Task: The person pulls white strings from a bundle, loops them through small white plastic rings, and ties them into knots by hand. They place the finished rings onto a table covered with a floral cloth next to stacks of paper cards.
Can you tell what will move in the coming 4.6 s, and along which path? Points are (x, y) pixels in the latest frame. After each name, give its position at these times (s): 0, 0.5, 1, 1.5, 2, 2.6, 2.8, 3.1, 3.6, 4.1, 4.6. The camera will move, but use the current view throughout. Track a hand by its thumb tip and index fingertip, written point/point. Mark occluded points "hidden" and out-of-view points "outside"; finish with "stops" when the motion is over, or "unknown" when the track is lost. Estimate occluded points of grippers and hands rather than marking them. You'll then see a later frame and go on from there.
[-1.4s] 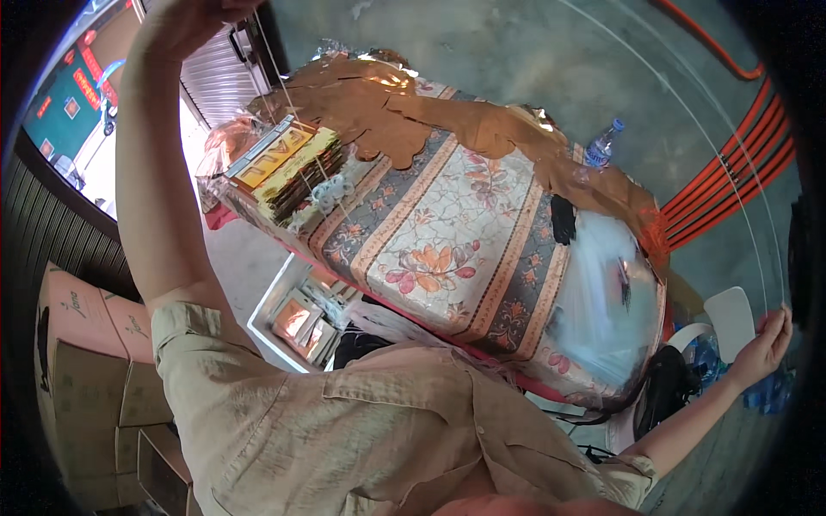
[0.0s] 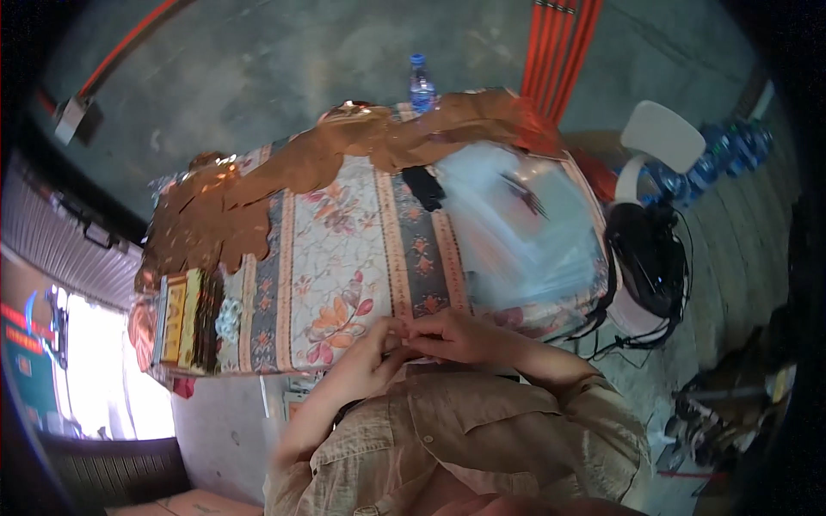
white string: hidden (403, 348) (407, 326) (399, 336) (400, 332) (391, 324) (393, 330) (399, 334) (410, 355) (340, 343) (284, 330)
left hand: (404, 352)/(406, 335) (398, 342)/(399, 339) (399, 352)/(404, 352) (397, 339)/(402, 339) (385, 333)/(390, 336) (388, 331)/(399, 342) (392, 341)/(396, 353) (400, 351)/(393, 349) (404, 350)/(404, 339) (395, 341)/(394, 335) (275, 336)/(272, 333)
right hand: (414, 346)/(415, 347) (422, 350)/(418, 349) (421, 334)/(418, 330) (419, 349)/(414, 349) (412, 327)/(410, 325) (406, 340)/(404, 330) (405, 344)/(403, 335) (409, 342)/(407, 336) (422, 359)/(416, 354) (410, 336)/(404, 341) (421, 300)/(411, 300)

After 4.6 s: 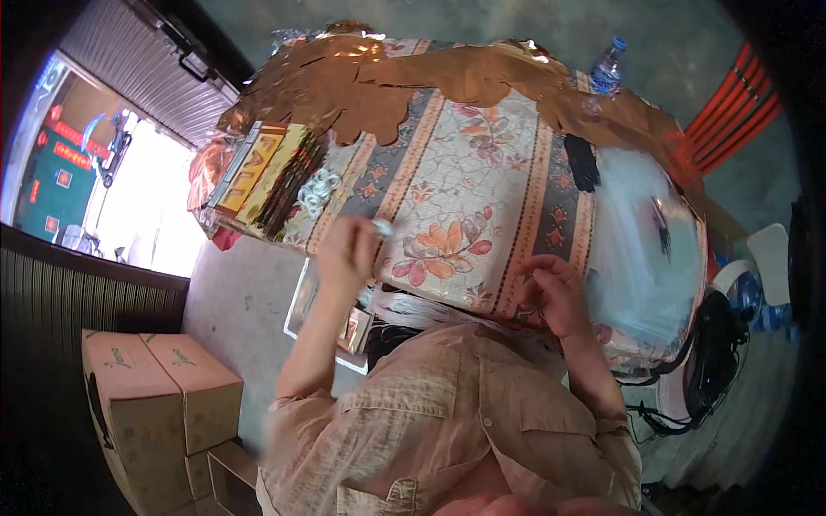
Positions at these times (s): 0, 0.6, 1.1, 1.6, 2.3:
left hand: (369, 230)/(367, 225) (298, 258)/(299, 254) (396, 294)/(401, 284) (394, 295)/(393, 292) (402, 296)/(404, 289)

